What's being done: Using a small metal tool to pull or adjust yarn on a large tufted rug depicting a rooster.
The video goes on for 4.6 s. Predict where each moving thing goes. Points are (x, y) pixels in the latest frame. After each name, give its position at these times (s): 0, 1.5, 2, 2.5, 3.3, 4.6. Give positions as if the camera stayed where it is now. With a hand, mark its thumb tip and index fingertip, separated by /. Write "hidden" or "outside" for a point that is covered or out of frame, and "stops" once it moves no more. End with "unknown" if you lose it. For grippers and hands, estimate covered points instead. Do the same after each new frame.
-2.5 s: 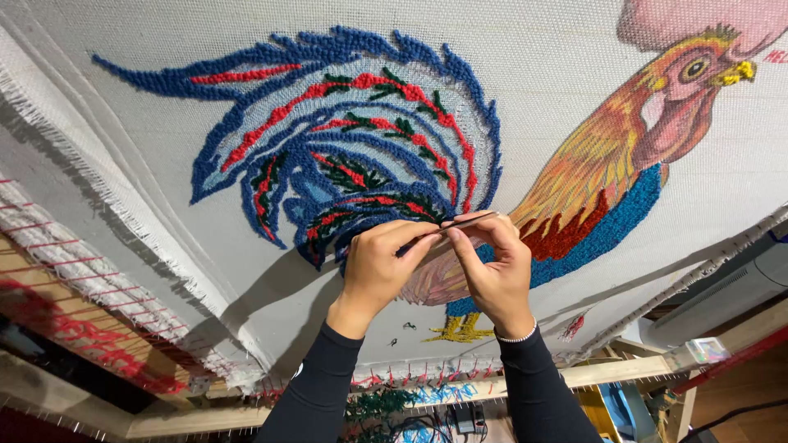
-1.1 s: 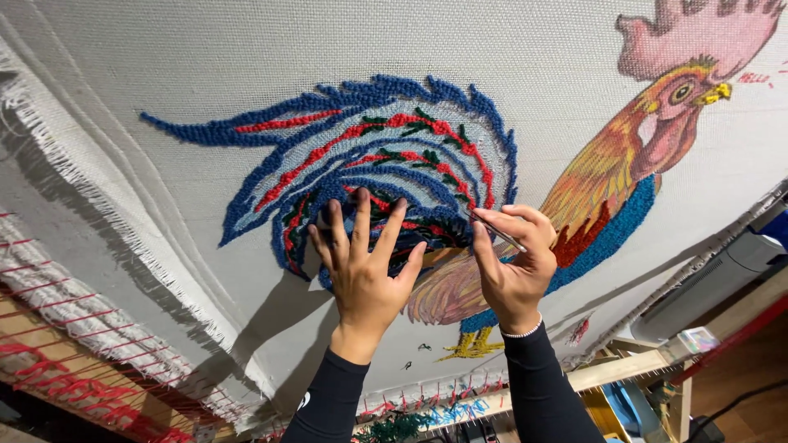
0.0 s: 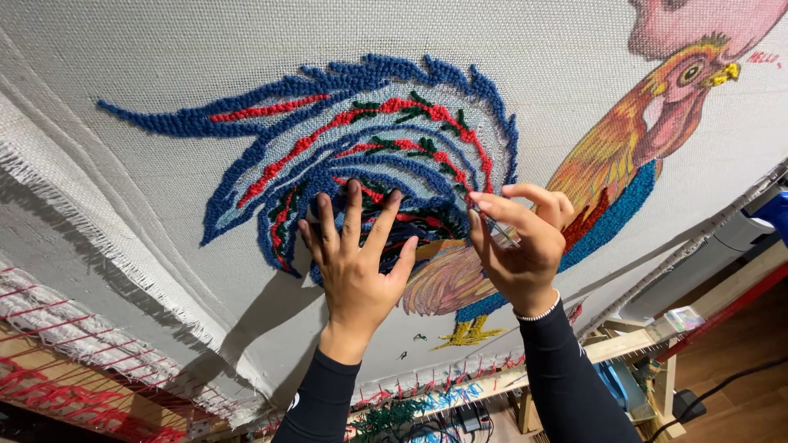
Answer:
small metal tweezers: (495, 225) (502, 231) (488, 221) (485, 214) (498, 231) (485, 212)
left hand: (413, 242)/(399, 198) (412, 243)/(401, 203) (411, 243)/(402, 203) (410, 244)/(400, 201) (446, 222)/(439, 199) (449, 218)/(442, 208)

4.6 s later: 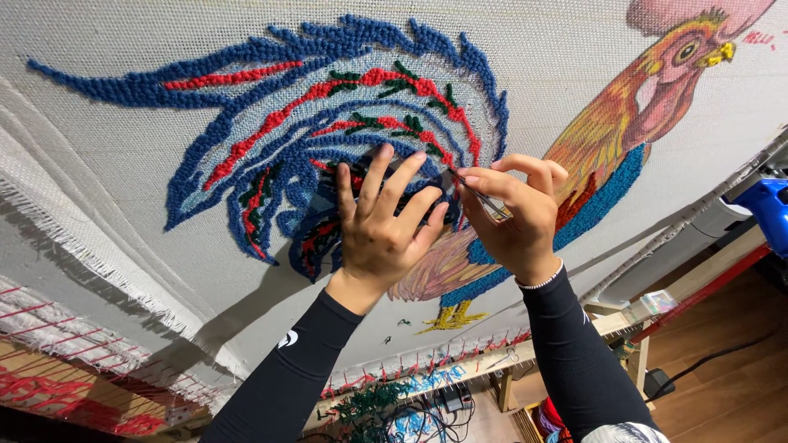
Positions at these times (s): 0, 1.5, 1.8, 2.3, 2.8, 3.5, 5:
small metal tweezers: (480, 197) (476, 200) (489, 221) (482, 200) (481, 213) (479, 195) (508, 208)
left hand: (441, 204)/(434, 193) (433, 204)/(429, 196) (434, 205)/(427, 198) (433, 203)/(428, 199) (431, 205)/(426, 198) (430, 207)/(426, 200) (447, 250)/(436, 244)
right hand: (464, 188)/(468, 178) (464, 192)/(469, 186) (465, 214)/(469, 208) (467, 194)/(471, 182) (455, 199)/(459, 192) (459, 187)/(467, 178) (481, 210)/(489, 203)

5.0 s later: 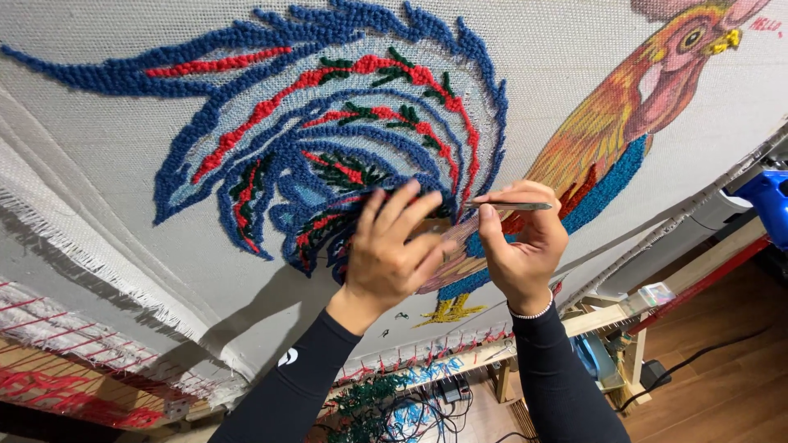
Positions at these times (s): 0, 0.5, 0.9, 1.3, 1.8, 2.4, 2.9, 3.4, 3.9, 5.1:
small metal tweezers: (512, 206) (505, 213) (500, 223) (483, 222) (552, 150) (501, 128) (514, 120) (540, 128) (507, 130) (523, 137)
left hand: (448, 248)/(437, 241) (450, 208)/(447, 194) (444, 236)/(437, 217) (445, 219)/(441, 205) (448, 171)/(444, 135) (441, 166)/(443, 86) (441, 168)/(443, 89) (441, 167)/(439, 88) (441, 171)/(438, 89) (448, 174)/(433, 96)
right hand: (484, 207)/(493, 200) (480, 210)/(486, 197) (472, 222)/(478, 211) (450, 223)/(461, 207) (507, 145)/(529, 124) (474, 108)/(487, 100) (481, 107)/(497, 87) (501, 108)/(516, 98) (478, 111)/(488, 97) (492, 112)/(502, 101)

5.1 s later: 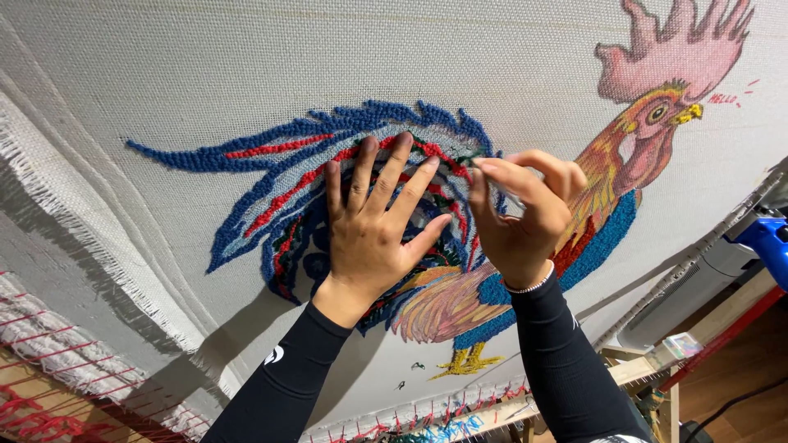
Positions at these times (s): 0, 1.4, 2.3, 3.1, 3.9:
small metal tweezers: (500, 188) (538, 184) (484, 198) (468, 194) (475, 202)
left hand: (447, 216)/(434, 160) (457, 217)/(441, 211) (435, 202)/(427, 189) (426, 204)/(417, 189) (424, 206)/(416, 193)
right hand: (477, 171)/(483, 164) (505, 174)/(515, 165) (457, 186)/(462, 177) (447, 186)/(455, 176) (454, 189)/(458, 183)

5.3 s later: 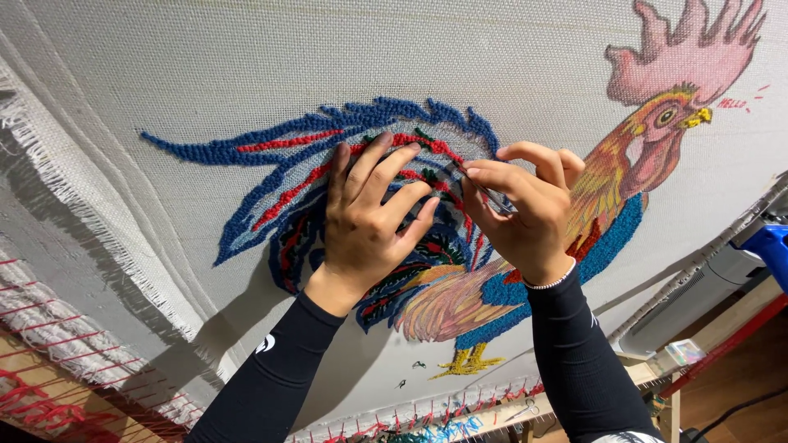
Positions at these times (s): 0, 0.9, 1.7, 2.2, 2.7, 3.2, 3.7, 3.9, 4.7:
small metal tweezers: (485, 191) (488, 195) (491, 195) (528, 201) (548, 195) (483, 166) (477, 162) (470, 167) (476, 160)
left hand: (433, 202)/(425, 190) (433, 201)/(425, 191) (436, 199)/(427, 191) (458, 196)/(444, 181) (483, 242)/(452, 235) (415, 175)/(404, 156) (422, 181)/(418, 147) stops
right hand: (468, 180)/(472, 175) (467, 185)/(476, 176) (473, 180)/(479, 177) (491, 194)/(508, 185) (517, 186)/(527, 178) (455, 153)/(464, 146) (452, 151)/(461, 144) (445, 154)/(452, 147) (449, 149)/(457, 139)

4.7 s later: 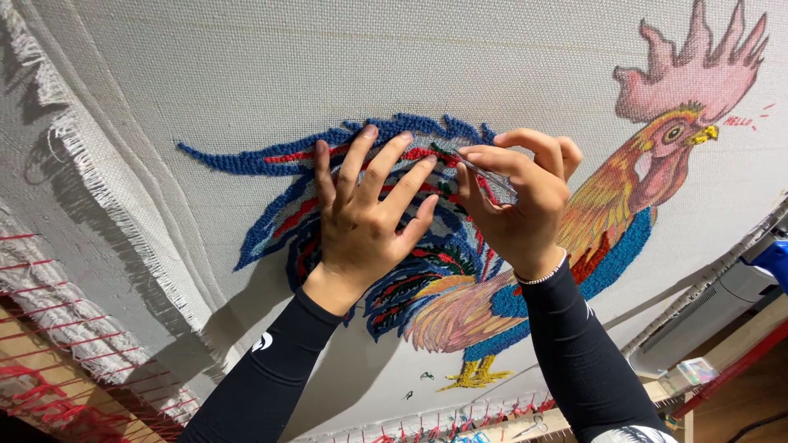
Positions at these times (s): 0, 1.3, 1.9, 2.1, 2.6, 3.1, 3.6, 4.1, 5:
small metal tweezers: (486, 176) (476, 177) (492, 177) (481, 178) (479, 175) (477, 178) (464, 176) (478, 196) (470, 214)
left hand: (432, 197)/(429, 163) (430, 199)/(427, 164) (428, 199)/(423, 166) (426, 201)/(424, 165) (427, 202)/(423, 166) (425, 202)/(423, 165) (420, 204)/(422, 167) (422, 204)/(412, 177) (414, 200)/(402, 178)
right hand: (460, 166)/(469, 156) (451, 164)/(459, 158) (464, 163)/(473, 154) (454, 167)/(462, 157) (455, 159)/(460, 155) (451, 165)/(457, 158) (440, 161)/(445, 153) (451, 183)/(464, 175) (438, 201)/(442, 196)

